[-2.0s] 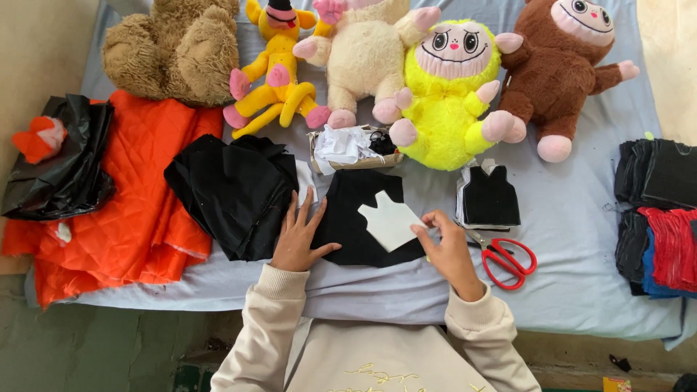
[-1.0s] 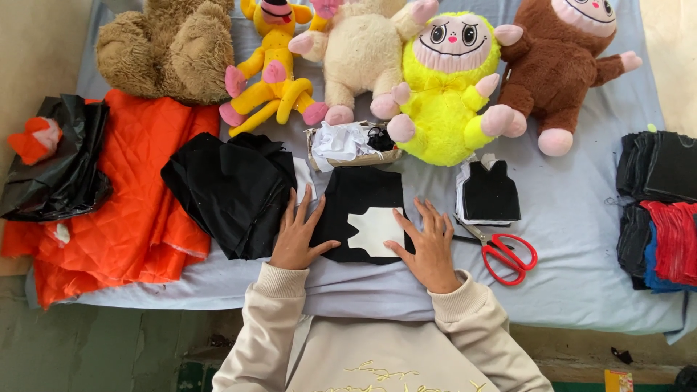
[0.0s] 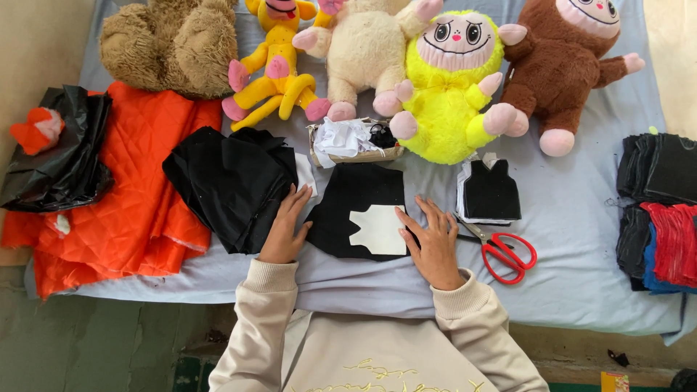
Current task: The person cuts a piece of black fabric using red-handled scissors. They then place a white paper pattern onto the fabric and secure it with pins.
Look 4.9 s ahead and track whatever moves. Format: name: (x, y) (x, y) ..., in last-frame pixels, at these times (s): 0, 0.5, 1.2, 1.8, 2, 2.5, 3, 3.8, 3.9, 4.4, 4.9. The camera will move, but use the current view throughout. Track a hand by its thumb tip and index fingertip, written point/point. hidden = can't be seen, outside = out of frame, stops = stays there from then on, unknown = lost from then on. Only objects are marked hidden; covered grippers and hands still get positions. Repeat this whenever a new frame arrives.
left hand: (310, 222)/(312, 188) (316, 208)/(318, 186) (316, 207)/(319, 187) (374, 242)/(381, 224) (380, 247)/(387, 228) (365, 242)/(383, 229) (375, 241)/(379, 218) (376, 240)/(336, 190) (376, 241)/(337, 190) (375, 236)/(336, 190) (375, 237)/(343, 191)
right hand: (401, 231)/(395, 211) (402, 230)/(395, 212) (403, 230)/(397, 212) (413, 237)/(413, 220) (419, 238)/(421, 218) (420, 237)/(418, 222) (413, 244)/(388, 235) (416, 249)/(398, 252) (418, 250)/(399, 248) (422, 246)/(403, 236) (417, 247)/(404, 238)

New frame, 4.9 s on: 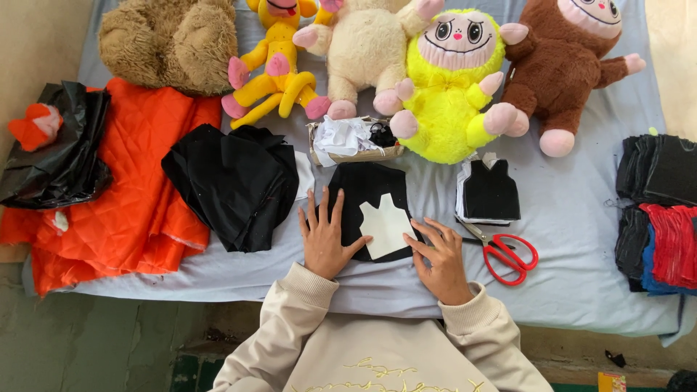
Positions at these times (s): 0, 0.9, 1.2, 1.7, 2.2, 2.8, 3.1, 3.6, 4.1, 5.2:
white vest-shaped paper pattern: (387, 228) (397, 212) (357, 189) (340, 180) (340, 182) (363, 208) (361, 213) (361, 213) (361, 213) (365, 221)
small flat piece of black fabric: (365, 212) (365, 212) (365, 212) (365, 212) (365, 212) (365, 212) (362, 214) (366, 212) (378, 214) (379, 217)
left hand: (373, 237)/(341, 190) (346, 219)/(357, 205) (358, 233)/(361, 209) (356, 234)/(359, 205) (354, 234)/(359, 208) (318, 215)/(312, 197) (319, 212)/(313, 208) (328, 226)/(330, 218) (327, 246)/(330, 231) (329, 210)/(338, 190)
right hand: (415, 247)/(402, 238) (411, 229)/(416, 223) (390, 192)/(373, 188) (365, 188)/(352, 176) (374, 188)/(357, 180) (381, 228)/(392, 201) (376, 228)/(386, 207) (406, 237)/(408, 211) (430, 240)/(436, 220) (364, 251)/(367, 219)

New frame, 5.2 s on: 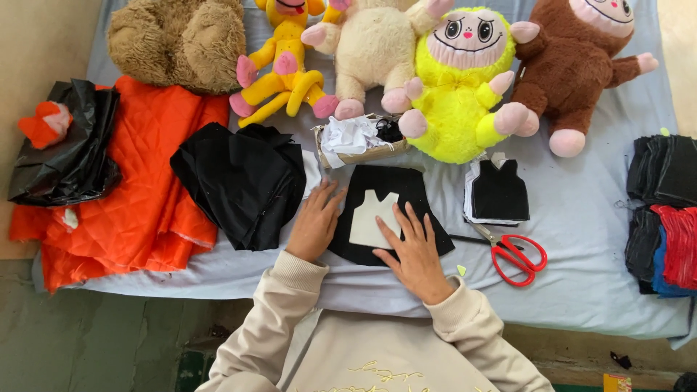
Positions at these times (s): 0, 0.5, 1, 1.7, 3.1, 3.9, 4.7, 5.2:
white vest-shaped paper pattern: (375, 221) (361, 230) stops
small yellow tailor's chalk: (462, 270) (462, 270) (462, 270) (462, 270) (462, 270) (460, 269) (432, 236) (370, 202)
left hand: (337, 209)/(346, 189) (332, 219)/(330, 192) (337, 227)/(331, 193) (341, 233)/(330, 194) (339, 251)/(333, 198) (341, 241)/(338, 206) (364, 252)/(367, 236) (366, 245)/(367, 223)
right hand: (372, 250)/(376, 218) (360, 258)/(362, 228) (362, 259)/(361, 230) (406, 236)/(414, 207) (376, 259)/(372, 235) (463, 279)/(465, 268) (434, 241)/(435, 239) (374, 203)/(372, 197)

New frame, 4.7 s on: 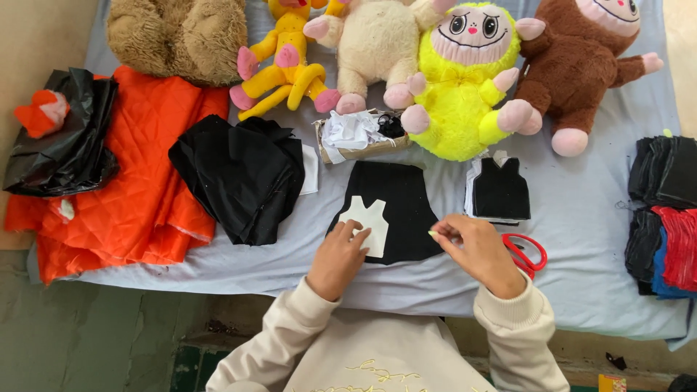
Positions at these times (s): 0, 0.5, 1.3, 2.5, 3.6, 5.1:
small yellow tailor's chalk: (433, 233) (372, 198) (363, 197) (363, 199) (372, 205) (382, 200)
left hand: (364, 248)/(368, 232) (366, 242)/(368, 219) (371, 240)/(375, 217) (373, 241)/(377, 215) (374, 242)/(379, 215) (378, 242)/(379, 210)
right hand: (436, 238)/(437, 236) (375, 199)/(373, 193) (365, 196)/(364, 193) (366, 201)/(365, 200) (373, 199)/(371, 201) (385, 196)/(384, 198)

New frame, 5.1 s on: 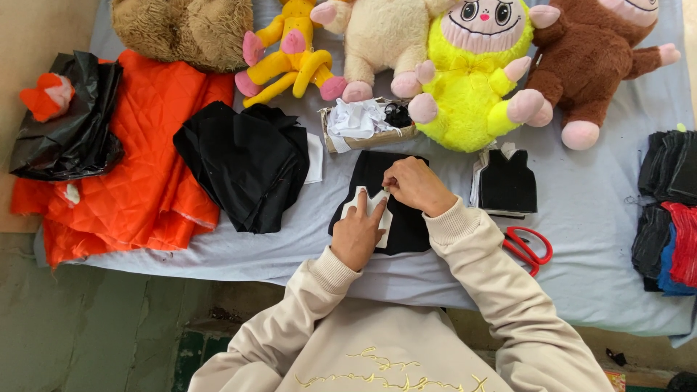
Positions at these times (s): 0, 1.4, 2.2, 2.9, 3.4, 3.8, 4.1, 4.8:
small yellow tailor's chalk: (387, 189) (392, 195) (389, 203) (395, 201) (389, 205) (394, 216) (394, 223) (388, 242)
right hand: (390, 186)/(389, 188) (394, 195)/(394, 195) (391, 207)/(390, 206) (399, 204)/(395, 202) (393, 206)/(392, 206) (395, 217)/(397, 217) (393, 225)/(396, 225) (389, 244)/(391, 244)

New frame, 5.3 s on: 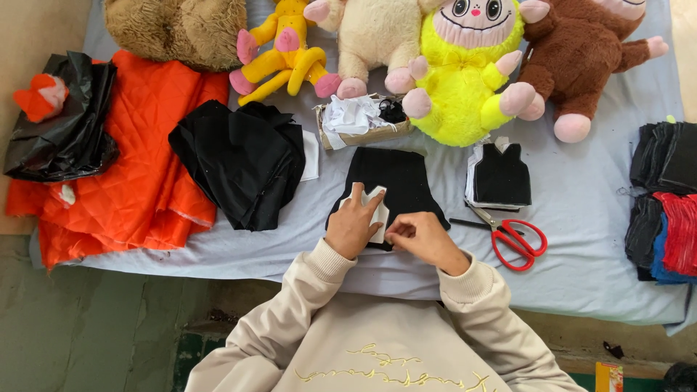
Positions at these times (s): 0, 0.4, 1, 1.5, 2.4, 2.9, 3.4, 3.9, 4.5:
left hand: (379, 225)/(380, 195) (373, 228)/(379, 195) (361, 228)/(369, 209) (360, 228)/(367, 210) (361, 231)/(366, 209) (360, 230)/(365, 210) (359, 231)/(365, 210) (357, 229)/(365, 211) (364, 233)/(365, 209)
right hand: (387, 240)/(386, 236) (390, 238)/(388, 232) (363, 244)/(364, 244) (359, 244)/(363, 245) (366, 246)/(369, 247) (377, 248)/(380, 250) (382, 248)/(384, 249) (356, 243)/(360, 244) (387, 243)/(389, 243)

